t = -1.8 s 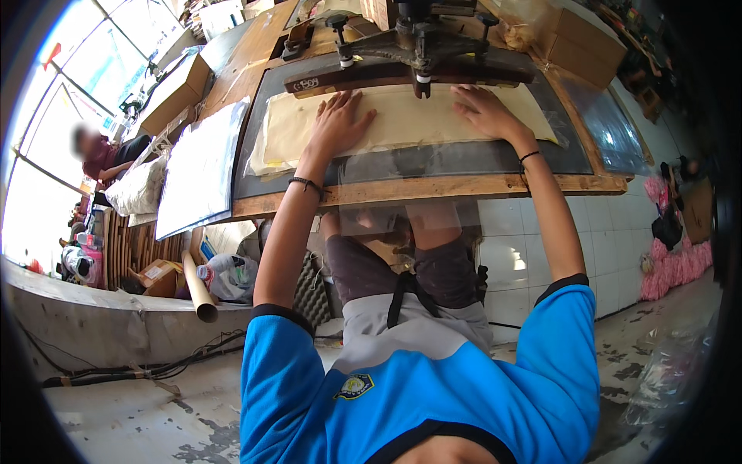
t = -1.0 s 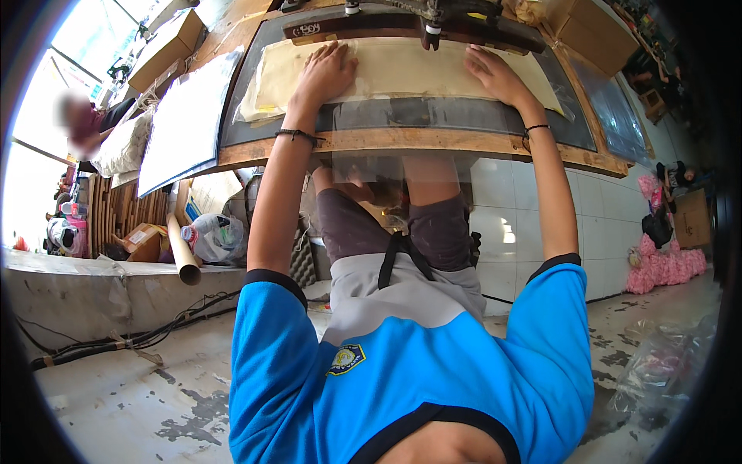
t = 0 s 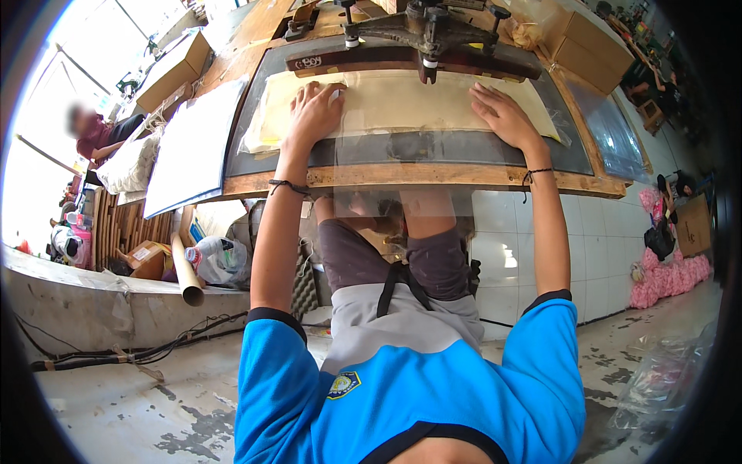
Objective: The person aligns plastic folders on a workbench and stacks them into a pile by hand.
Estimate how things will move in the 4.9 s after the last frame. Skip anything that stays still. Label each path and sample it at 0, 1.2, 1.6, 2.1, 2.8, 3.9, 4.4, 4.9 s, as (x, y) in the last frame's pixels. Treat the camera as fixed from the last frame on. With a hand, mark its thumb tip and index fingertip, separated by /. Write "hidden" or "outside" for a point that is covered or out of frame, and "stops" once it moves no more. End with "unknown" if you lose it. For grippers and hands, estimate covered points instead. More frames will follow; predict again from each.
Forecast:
clear plastic folder: (406, 145) (412, 149) (407, 150) (411, 154) (408, 157) (416, 153) (419, 152) (421, 157)
left hand: (341, 99)/(340, 83) (336, 134)/(334, 116) (337, 137)/(336, 121) (341, 144)/(338, 124) (344, 153)/(347, 132) (335, 148)/(339, 140) (328, 150)/(333, 142) (326, 147)/(330, 139)
right hand: (473, 106)/(472, 90) (494, 125)/(490, 114) (493, 130)/(488, 119) (493, 136)/(489, 122) (498, 141)/(495, 127) stops

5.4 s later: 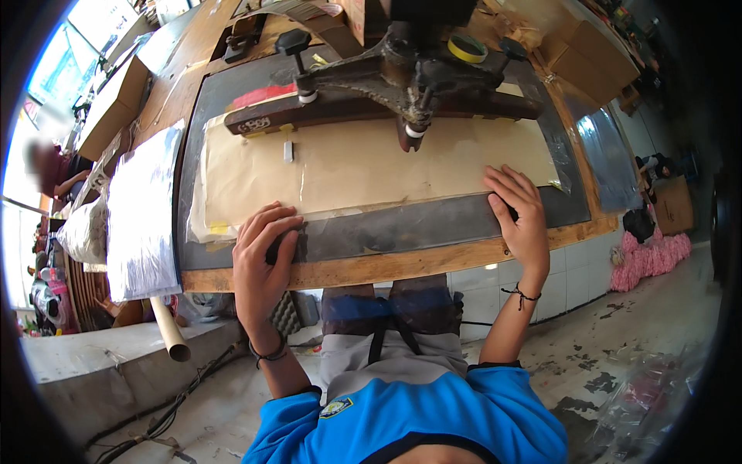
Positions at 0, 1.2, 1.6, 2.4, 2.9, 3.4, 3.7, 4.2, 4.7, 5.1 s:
left hand: (290, 234)/(295, 220) (301, 231)/(298, 206) (304, 228)/(298, 204) (310, 227)/(305, 194) (313, 230)/(305, 198) (371, 206)/(361, 166) (371, 206)/(363, 179) (363, 216)/(385, 183) (328, 237)/(328, 198) (353, 206)/(351, 181)
right hand: (492, 195)/(487, 179) (492, 194)/(489, 176) (493, 194)/(490, 176) (480, 188)/(484, 167) (437, 255)/(436, 207) (464, 191)/(463, 157) (465, 190)/(467, 169) (457, 200)/(440, 175) (423, 232)/(419, 182) (395, 214)/(385, 181)

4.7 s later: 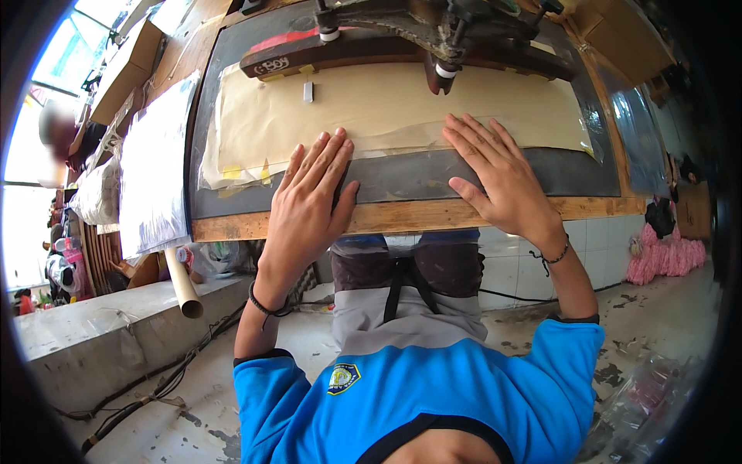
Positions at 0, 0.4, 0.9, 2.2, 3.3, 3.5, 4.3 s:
clear plastic folder: (412, 176) (411, 179) (413, 180) (409, 242) (441, 206) (444, 196) (417, 200)
left hand: (348, 183)/(350, 141) (377, 152)/(375, 124) (375, 148)/(374, 138) (373, 261)/(376, 204) (362, 211)/(343, 86) (382, 154)/(357, 95) (356, 127)/(345, 132)
right hand: (451, 183)/(448, 131) (421, 161)/(412, 125) (414, 132)/(417, 121) (440, 223)/(416, 149) (502, 153)/(480, 72) (467, 152)/(463, 121) (411, 132)/(409, 117)

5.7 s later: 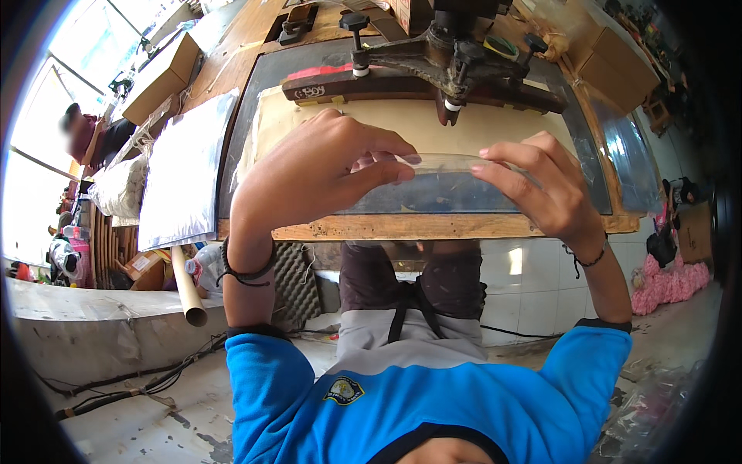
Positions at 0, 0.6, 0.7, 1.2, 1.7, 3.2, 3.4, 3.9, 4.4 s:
clear plastic folder: (431, 191) (432, 202) (431, 204) (429, 205) (418, 206) (468, 193) (470, 186) (463, 190) (443, 186)
left hand: (401, 172)/(408, 152) (403, 179)/(409, 174) (399, 180)/(400, 179) (414, 181)/(419, 176) (323, 184)/(324, 186) (455, 174)/(457, 153) (473, 168)/(471, 168) (381, 169)/(375, 173) (350, 151)/(338, 163)
right hand: (494, 182)/(481, 166) (464, 189)/(467, 174) (465, 188)/(466, 175) (457, 189)/(463, 174) (497, 179)/(509, 169) (549, 167)/(557, 161) (536, 175)/(546, 169) (548, 178)/(548, 175) (548, 169)/(545, 170)

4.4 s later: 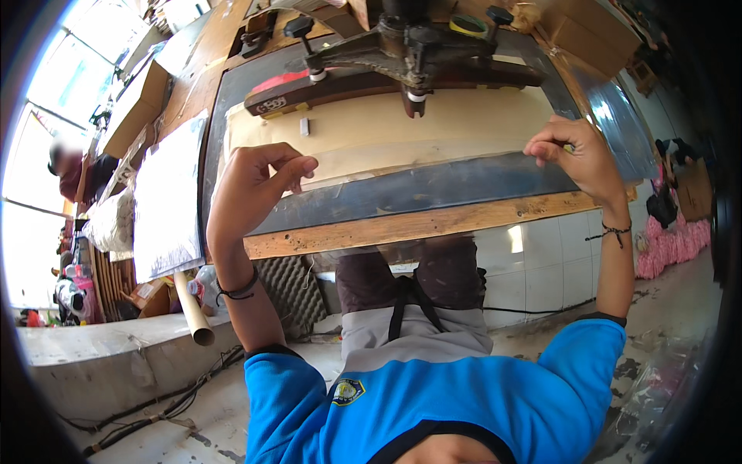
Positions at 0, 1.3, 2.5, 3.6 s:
clear plastic folder: (417, 183) (405, 190) (411, 195) (404, 195)
left hand: (315, 161)/(307, 174) (399, 194)/(390, 147) (362, 188)/(349, 148) (343, 168)/(327, 140)
right hand: (531, 150)/(528, 150) (410, 190)/(398, 143) (477, 166)/(479, 128) (479, 166)/(480, 131)

